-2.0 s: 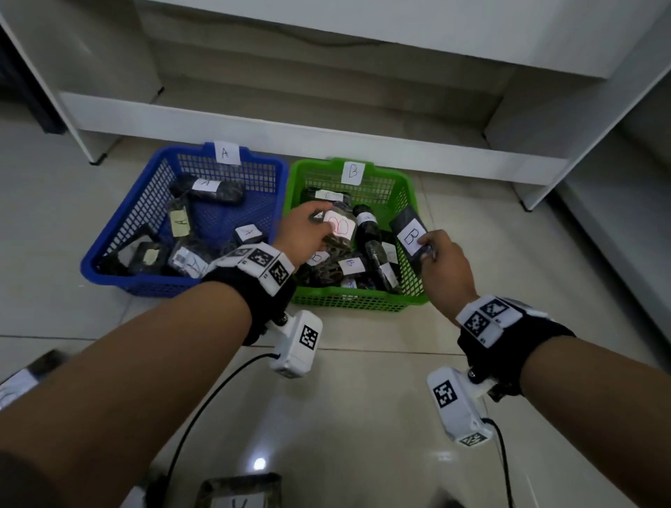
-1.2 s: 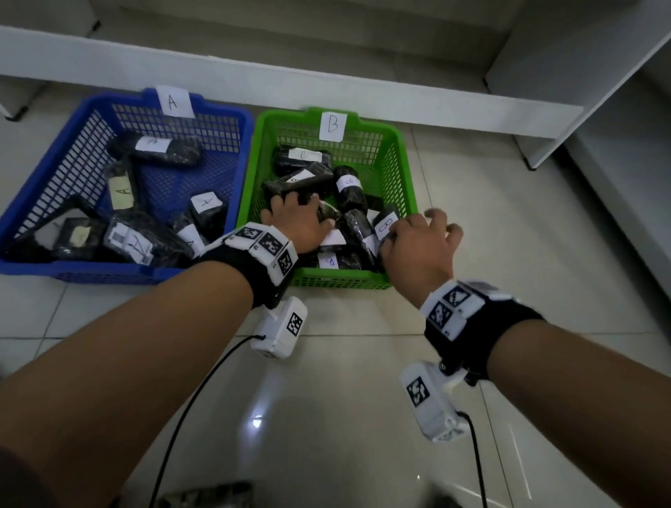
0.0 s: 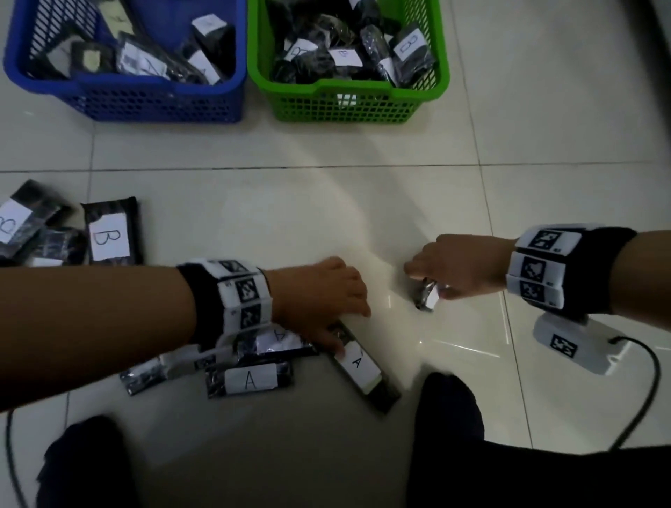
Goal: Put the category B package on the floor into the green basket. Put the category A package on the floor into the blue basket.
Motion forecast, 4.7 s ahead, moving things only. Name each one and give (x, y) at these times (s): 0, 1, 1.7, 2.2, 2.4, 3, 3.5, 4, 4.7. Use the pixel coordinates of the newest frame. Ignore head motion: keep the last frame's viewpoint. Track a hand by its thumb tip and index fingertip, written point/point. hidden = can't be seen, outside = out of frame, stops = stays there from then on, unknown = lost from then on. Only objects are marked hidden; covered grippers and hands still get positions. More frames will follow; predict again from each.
long olive-black package labeled A: (362, 367) (213, 29) outside (170, 7) stops
small dark package with white label: (427, 294) (315, 39) outside outside outside (222, 6) stops
shiny black package labeled B: (21, 215) (21, 215) (21, 215) (21, 215) (21, 215) (21, 215) (21, 215) (30, 216) (58, 104)
long flat black package labeled B: (111, 234) (111, 234) (111, 234) (111, 234) (111, 234) (111, 234) (111, 234) (87, 243) (157, 6)
left hand: (347, 350)/(367, 313) (185, 45)/outside outside (171, 17)/(140, 13) (175, 23)/(144, 7) outside (25, 209)/(12, 167) (23, 240)/outside (13, 92)/(45, 80)
right hand: (437, 289)/(419, 278) (311, 55)/(318, 15) outside outside outside outside (27, 171)/(0, 145) (109, 264)/(72, 197) (164, 2)/outside

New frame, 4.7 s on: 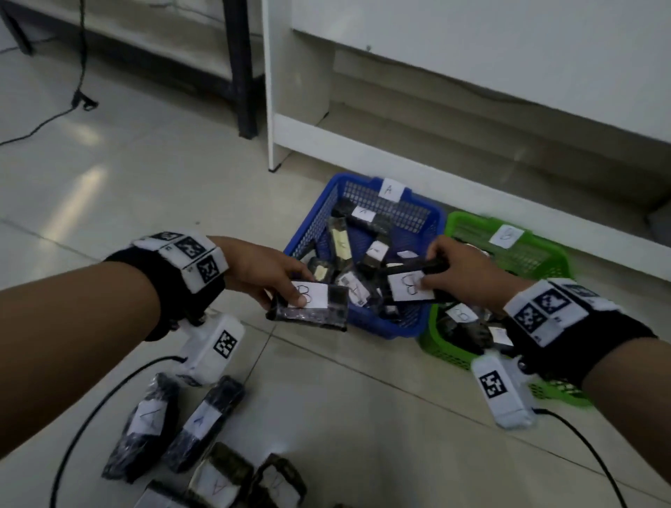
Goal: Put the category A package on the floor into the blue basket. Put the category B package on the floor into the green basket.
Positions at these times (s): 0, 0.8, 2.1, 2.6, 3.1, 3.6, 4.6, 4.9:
shiny black package labeled B: (309, 303) (502, 280) stops
long flat black package labeled B: (412, 285) (550, 275) (546, 296) stops
camouflage package with worn white label: (279, 485) (279, 485) (279, 485) (279, 485) (296, 476) (329, 370) (382, 269) (441, 280)
rectangular camouflage package labeled A: outside outside outside outside outside (365, 438) (396, 284) (396, 284)
left hand: (304, 303)/(316, 292) (498, 283)/(489, 267) (445, 316)/(451, 296) (317, 465)/(333, 424) (290, 496)/(310, 455) (335, 392)/(338, 349) (390, 280)/(375, 253) (455, 291)/(435, 258)
right hand: (416, 282)/(430, 265) (569, 286)/(570, 278) (472, 292)/(469, 283) (374, 486)/(367, 431) outside/(366, 489) (368, 474)/(372, 418) (412, 236)/(398, 248) (445, 259)/(441, 255)

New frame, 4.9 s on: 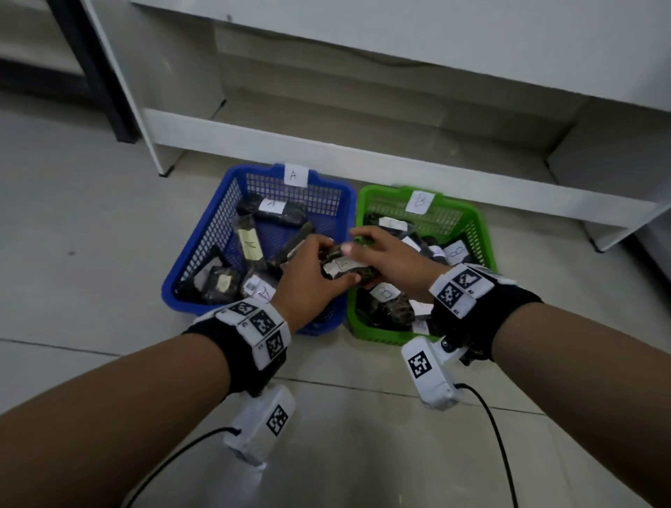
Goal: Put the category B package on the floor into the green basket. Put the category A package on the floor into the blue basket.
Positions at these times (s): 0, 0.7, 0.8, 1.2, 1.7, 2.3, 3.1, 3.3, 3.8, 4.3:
camouflage package with worn white label: (346, 265) (383, 273) (383, 277) (387, 271) (382, 279) stops
rounded shiny black package labeled A: hidden hidden hidden hidden outside outside (109, 369) (169, 304) (239, 221) (275, 227)
olive package with cream A label: outside outside outside outside outside outside (205, 330) (251, 279) (310, 236) (309, 243)
left hand: (360, 274)/(336, 243) (368, 322)/(363, 272) (366, 322)/(363, 272) (368, 322)/(366, 271) (183, 418)/(209, 378) outside/(96, 443) (90, 370)/(123, 340) (156, 303)/(175, 283) (241, 235)/(221, 224) (274, 234)/(260, 222)
right hand: (341, 243)/(343, 238) (381, 276)/(394, 260) (382, 289)/(390, 264) (388, 297)/(403, 250) (247, 396)/(238, 359) outside/(132, 492) (203, 332)/(188, 299) (249, 271)/(251, 257) (312, 234)/(316, 222) (317, 241)/(322, 236)

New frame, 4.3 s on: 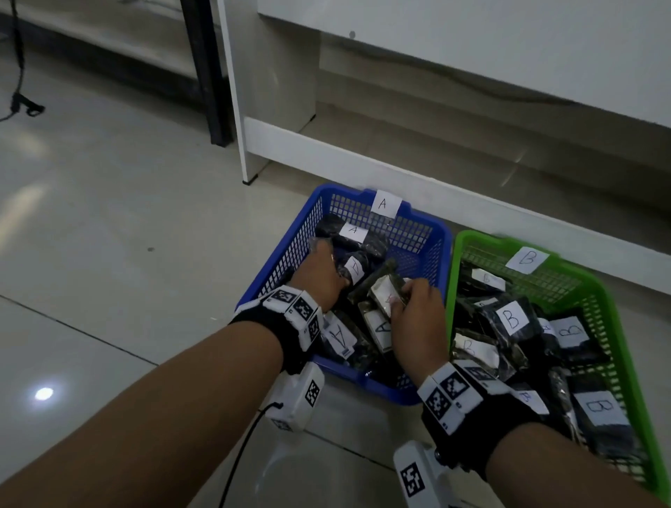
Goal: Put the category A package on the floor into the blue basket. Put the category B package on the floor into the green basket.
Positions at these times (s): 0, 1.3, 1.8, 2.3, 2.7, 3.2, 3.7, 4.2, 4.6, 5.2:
long black package with blue-lettered A label: hidden outside (109, 506) (177, 445) (364, 297) (405, 251) (415, 268) stops
black package with green-lettered B label: hidden outside outside (268, 483) (475, 307) (544, 311) (564, 323) (582, 326) (567, 342) (567, 342)
left hand: (347, 274)/(334, 256) outside/(155, 475) (125, 488)/(155, 442) (174, 401)/(192, 392) (339, 287)/(332, 274) (399, 255)/(387, 244) (410, 268)/(398, 265) (418, 268)/(413, 234) (320, 507)/(337, 459) outside
right hand: (398, 294)/(405, 288) outside outside (292, 467)/(282, 462) (489, 311)/(492, 315) (546, 323)/(549, 316) (554, 331)/(570, 322) (523, 326)/(560, 311) (389, 492)/(382, 443) outside

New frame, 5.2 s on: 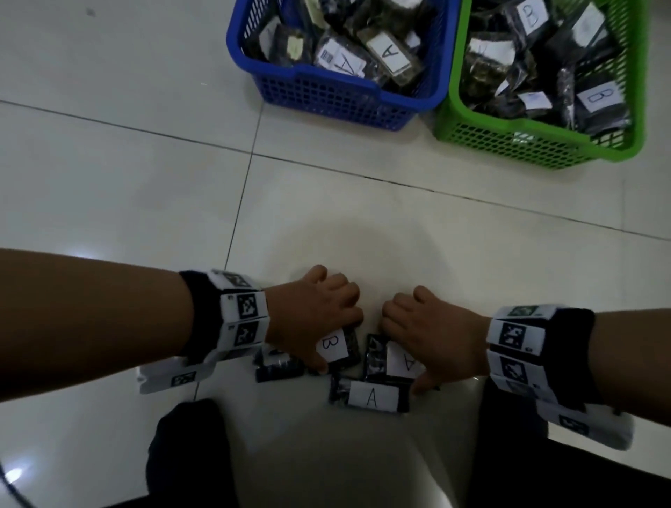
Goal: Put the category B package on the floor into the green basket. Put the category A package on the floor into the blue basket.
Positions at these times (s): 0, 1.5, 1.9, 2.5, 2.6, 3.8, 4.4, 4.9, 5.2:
square black package labeled B: (335, 347) (540, 66) (550, 78) hidden hidden (540, 82) stops
wide black package labeled A: (396, 359) outside (662, 42) outside outside outside outside (314, 1) (316, 8)
small square black package labeled A: (277, 363) (277, 363) (277, 363) (277, 363) (277, 363) (277, 363) (277, 363) (291, 338) (309, 263)
slim black package labeled A: (370, 395) (370, 395) (370, 395) (370, 395) (370, 395) (370, 395) (370, 395) (352, 379) (348, 274)
left hand: (330, 367)/(356, 312) (544, 68)/(542, 35) (555, 73)/(556, 20) (411, 54)/(420, 22) (346, 46)/(345, 26) (244, 62)/(244, 32) (267, 356)/(306, 310) (279, 341)/(295, 308) (311, 270)/(309, 247)
right hand: (421, 401)/(411, 331) (651, 52)/outside (625, 57)/outside outside outside (304, 12)/outside (370, 393)/(343, 336) (370, 377)/(351, 354) (363, 274)/(331, 255)

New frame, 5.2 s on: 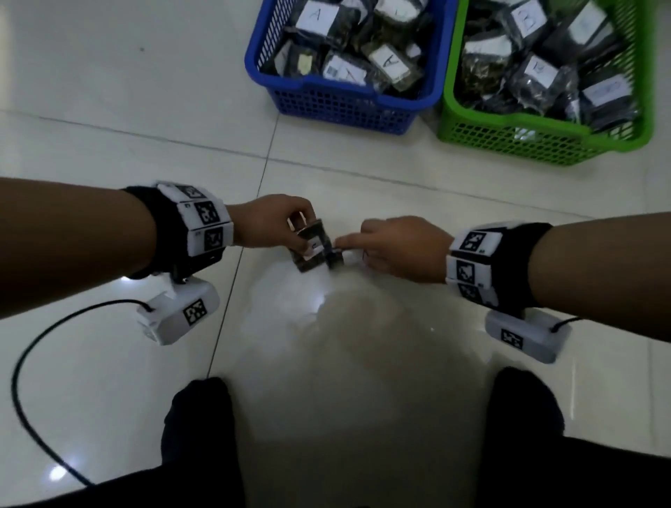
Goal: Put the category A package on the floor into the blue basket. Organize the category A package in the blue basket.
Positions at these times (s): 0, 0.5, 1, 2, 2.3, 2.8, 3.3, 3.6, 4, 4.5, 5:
olive package with cream A label: (397, 9) (397, 9) (397, 9) (397, 9) (397, 9) (387, 14) outside outside outside outside outside
small square black package labeled A: (311, 246) (367, 54) (389, 28) (354, 69) stops
slim black package labeled A: (348, 257) outside outside (397, 51) stops
left hand: (313, 252)/(312, 232) (375, 41)/(356, 14) (390, 13)/outside outside outside outside outside outside outside outside outside
right hand: (362, 256)/(332, 238) (471, 32)/outside outside (416, 53)/(420, 43) outside outside outside outside outside outside outside

